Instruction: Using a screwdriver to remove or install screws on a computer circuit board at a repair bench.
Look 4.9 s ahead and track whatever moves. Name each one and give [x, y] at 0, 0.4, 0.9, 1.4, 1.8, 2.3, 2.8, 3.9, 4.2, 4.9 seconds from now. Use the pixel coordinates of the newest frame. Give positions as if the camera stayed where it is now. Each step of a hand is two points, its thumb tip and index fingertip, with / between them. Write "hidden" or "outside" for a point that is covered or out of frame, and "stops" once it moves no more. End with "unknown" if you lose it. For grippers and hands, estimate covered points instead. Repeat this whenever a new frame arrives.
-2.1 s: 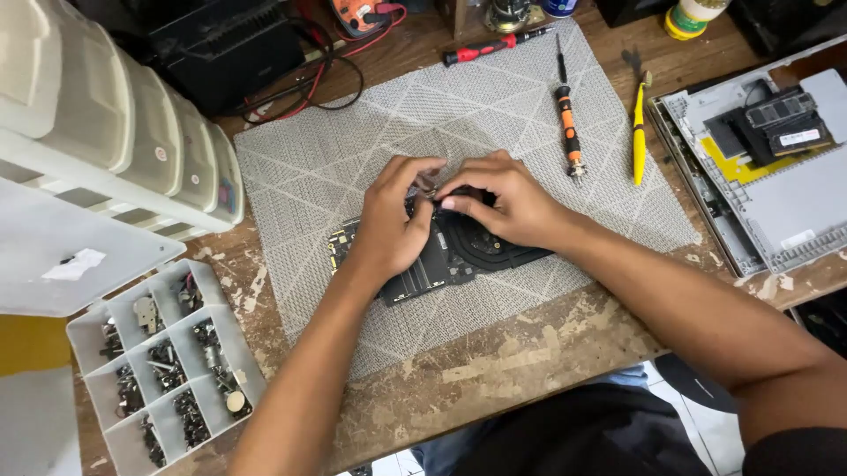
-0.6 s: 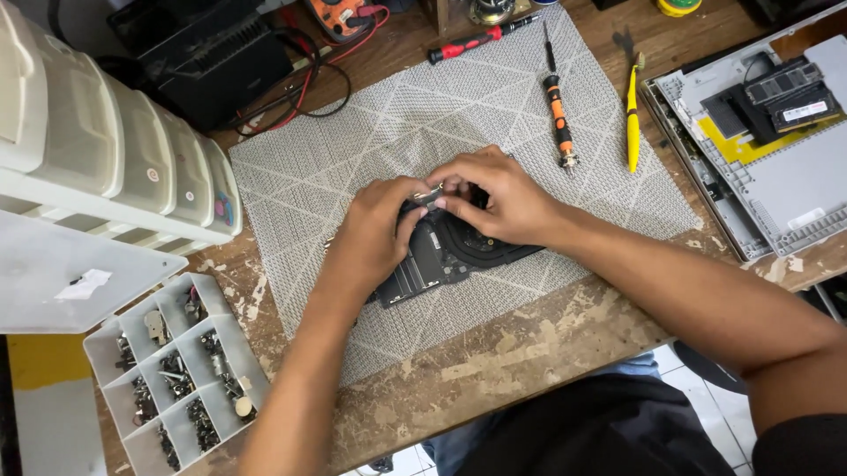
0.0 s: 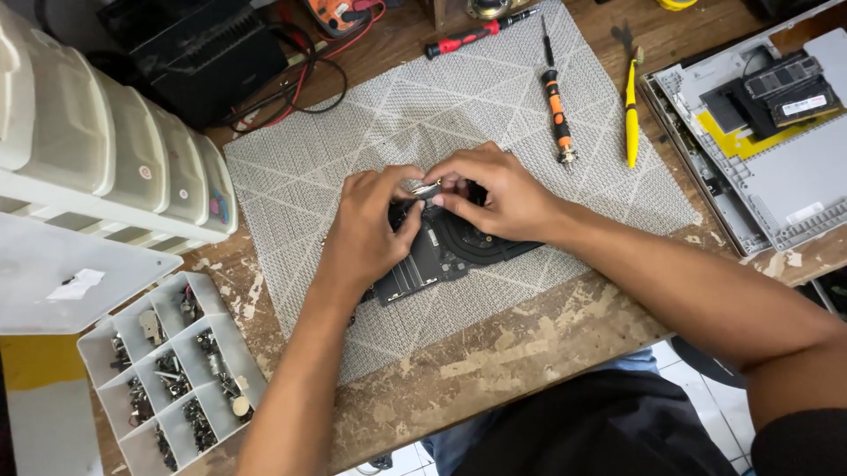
yellow toothbrush: [631, 112] [631, 112] [631, 112] [631, 112] [631, 112] [631, 112] [631, 112] [545, 116] [491, 173] [463, 188]
short black ribbon cable: [422, 189] [422, 192] [422, 190] [414, 190] [413, 191] [422, 181] [423, 181] [425, 170] stops
left hand: [417, 209]/[425, 175] [415, 214]/[424, 184] [423, 211]/[421, 171] [416, 187]/[404, 151] [430, 195]/[417, 176] [408, 181]/[414, 171] [410, 185]/[420, 175] [427, 203]/[429, 189] [422, 202]/[426, 192] [406, 202]/[431, 192]
right hand: [437, 200]/[424, 186] [437, 201]/[421, 186] [434, 200]/[416, 182] [438, 200]/[417, 174] [433, 204]/[423, 187] [438, 184]/[433, 174] [442, 175]/[440, 173] [547, 137]/[534, 113] [492, 167]/[492, 170] [459, 187]/[482, 189]

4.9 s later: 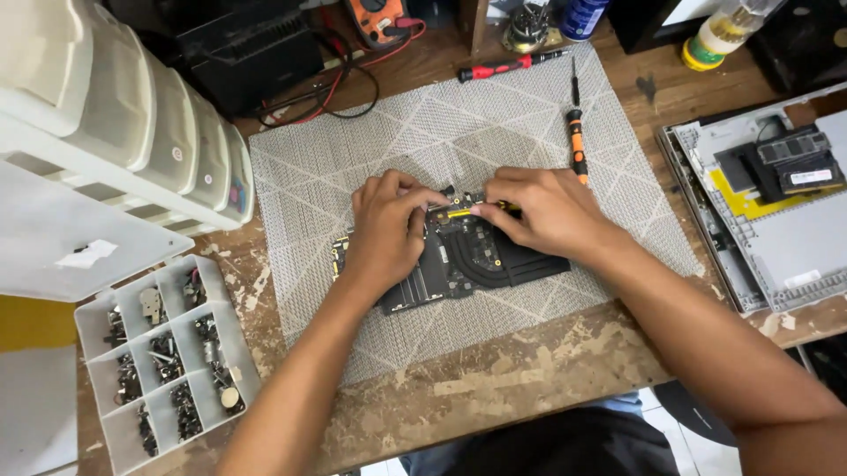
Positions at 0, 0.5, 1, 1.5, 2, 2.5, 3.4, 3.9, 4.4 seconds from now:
yellow toothbrush: [482, 210] [489, 214] [499, 225] [506, 245] [500, 231] [492, 233] [492, 245] [480, 227] [494, 255]
left hand: [420, 216]/[446, 209] [412, 207]/[439, 204] [426, 210]/[440, 205] [426, 210]/[441, 205] [431, 213]/[441, 204] [431, 213]/[441, 205] [432, 214]/[442, 206] [424, 214]/[442, 207] [452, 231]/[444, 209]
right hand: [476, 208]/[497, 213] [487, 218]/[509, 219] [499, 226]/[522, 227] [499, 246]/[527, 249] [490, 236]/[516, 239] [481, 238]/[499, 238] [481, 248]/[504, 251] [470, 230]/[491, 230] [486, 258]/[509, 263]

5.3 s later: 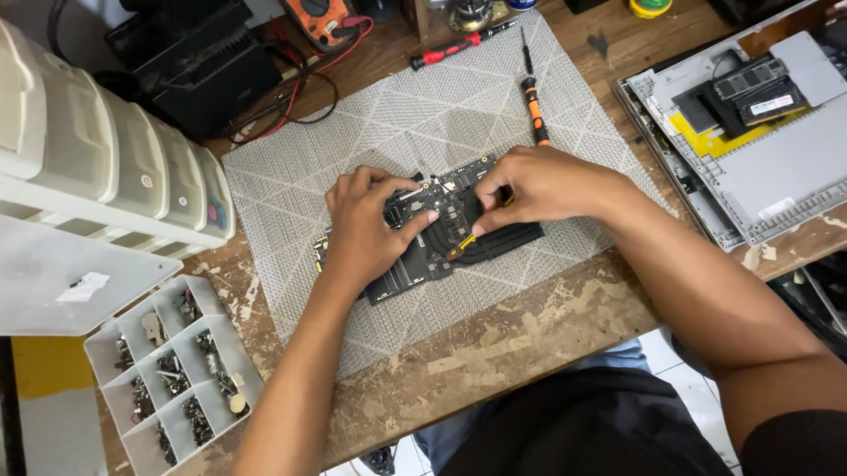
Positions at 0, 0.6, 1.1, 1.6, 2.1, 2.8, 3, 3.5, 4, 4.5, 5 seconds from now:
yellow toothbrush: [484, 225] [509, 221] [493, 206] [522, 173] [517, 179] [496, 200] [489, 186] [487, 210] [498, 213] [531, 203] [525, 178]
black circuit board with fan: [425, 234] [425, 234] [425, 234] [425, 234] [422, 231] [403, 232] stops
short black ribbon cable: [414, 178] [414, 179] [358, 160] stops
left hand: [432, 218]/[417, 191] [429, 215]/[416, 190] [442, 221]/[437, 199] [485, 290]/[459, 194] [468, 272]/[448, 176] [447, 275]/[431, 172] [447, 275]/[431, 174] [448, 274]/[441, 196] [451, 277]/[443, 201] [458, 271]/[447, 199] [466, 264]/[449, 189]
right hand: [481, 229]/[497, 225] [508, 225]/[523, 222] [484, 213]/[495, 210] [517, 177]/[529, 178] [510, 185]/[520, 183] [497, 201]/[490, 206] [491, 184]/[483, 193] [488, 214]/[482, 223] [496, 214]/[486, 222] [537, 197]/[522, 203] [526, 174]/[518, 184]

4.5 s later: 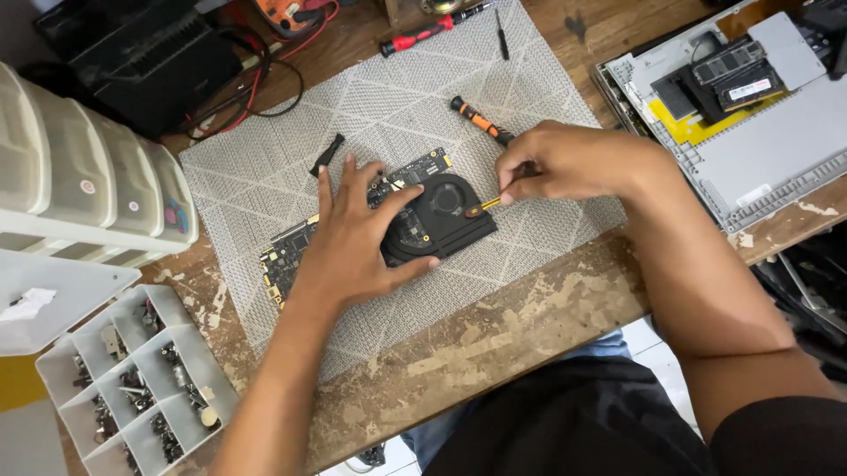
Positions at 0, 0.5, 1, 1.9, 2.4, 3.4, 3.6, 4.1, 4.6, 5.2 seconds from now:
yellow toothbrush: [510, 197] [503, 172] [453, 183] [504, 198] [481, 205] [473, 186] [467, 178] [477, 188] stops
left hand: [436, 269]/[422, 195] [444, 262]/[424, 185] [443, 254]/[418, 181] [444, 253]/[419, 181] [440, 251]/[419, 182] [433, 252]/[415, 190] [432, 247]/[413, 191] [429, 247]/[409, 194] [428, 248]/[419, 217] [428, 248]/[419, 214]
right hand: [515, 191]/[500, 197] [503, 167]/[496, 178] [456, 181]/[450, 187] [508, 198]/[494, 205] [486, 204]/[469, 217] [484, 188]/[471, 195] [468, 180]/[458, 185] [462, 197]/[481, 196] [458, 195]/[486, 196] [455, 201]/[482, 201]

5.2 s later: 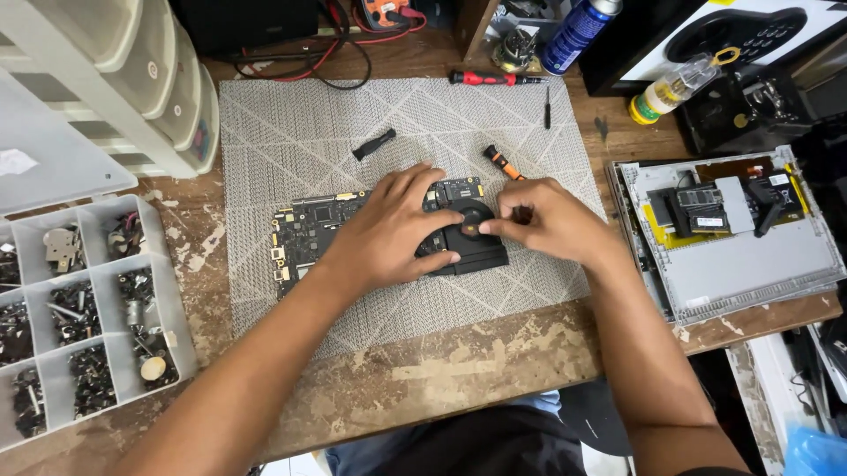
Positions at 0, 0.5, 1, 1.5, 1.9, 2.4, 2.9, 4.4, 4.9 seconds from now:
yellow toothbrush: [506, 226] [509, 214] [518, 233] [544, 218] [535, 220] [534, 221] [529, 222] [533, 208] [548, 168]
left hand: [453, 261]/[449, 228] [452, 261]/[453, 222] [451, 262]/[452, 214] [455, 260]/[453, 214] [456, 261]/[454, 214] [457, 259]/[455, 214] [456, 259]/[455, 212] [452, 228]/[440, 181] [467, 272]/[465, 227]
right hand: [484, 228]/[509, 236] [489, 219]/[510, 227] [499, 241]/[508, 237] [504, 256]/[527, 247] [495, 259]/[482, 219] [493, 264]/[472, 214] [489, 261]/[476, 226] [489, 229]/[479, 199] [519, 182]/[516, 141]

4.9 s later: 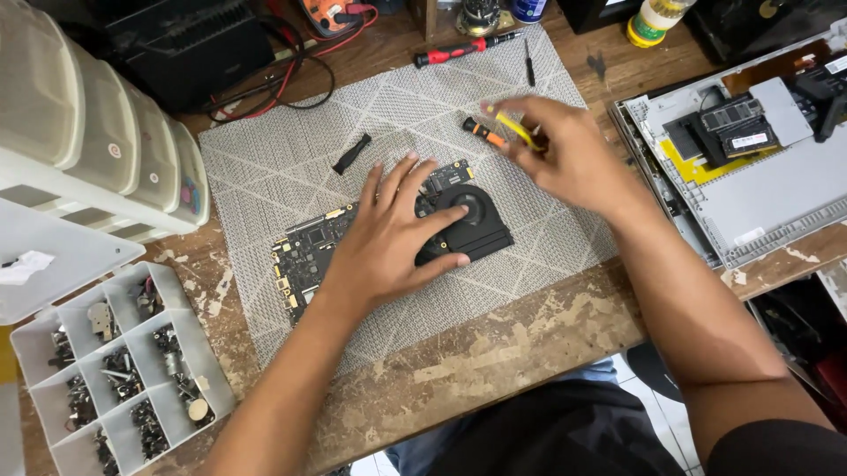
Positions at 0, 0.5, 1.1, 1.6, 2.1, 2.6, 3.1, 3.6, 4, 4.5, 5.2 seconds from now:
yellow toothbrush: [524, 135] [553, 128] [565, 142] stops
orange and black screwdriver: [496, 140] [496, 140] [496, 140] [496, 140] [496, 140] [499, 148] [490, 117] [475, 153] [459, 187] [453, 198] [455, 200]
black circuit board with fan: [392, 241] [392, 241] [392, 241] [392, 241] [392, 241] [392, 240] [400, 237] [416, 247] stops
left hand: [466, 262]/[458, 215] [466, 266]/[464, 221] [469, 260]/[447, 235] [396, 216]/[415, 186] [393, 208]/[397, 200] [445, 284]/[421, 205] [455, 278]/[412, 216] [458, 281]/[429, 209] [455, 275]/[431, 219] stops
right hand: [503, 155]/[488, 112] [551, 137]/[549, 97] [494, 169]/[492, 143] [460, 200]/[451, 185] [456, 206]/[450, 185] [494, 162]/[489, 149] [504, 146]/[505, 137] [464, 186]/[494, 100] [462, 210]/[464, 141] [460, 211]/[454, 155] [460, 217]/[458, 159]

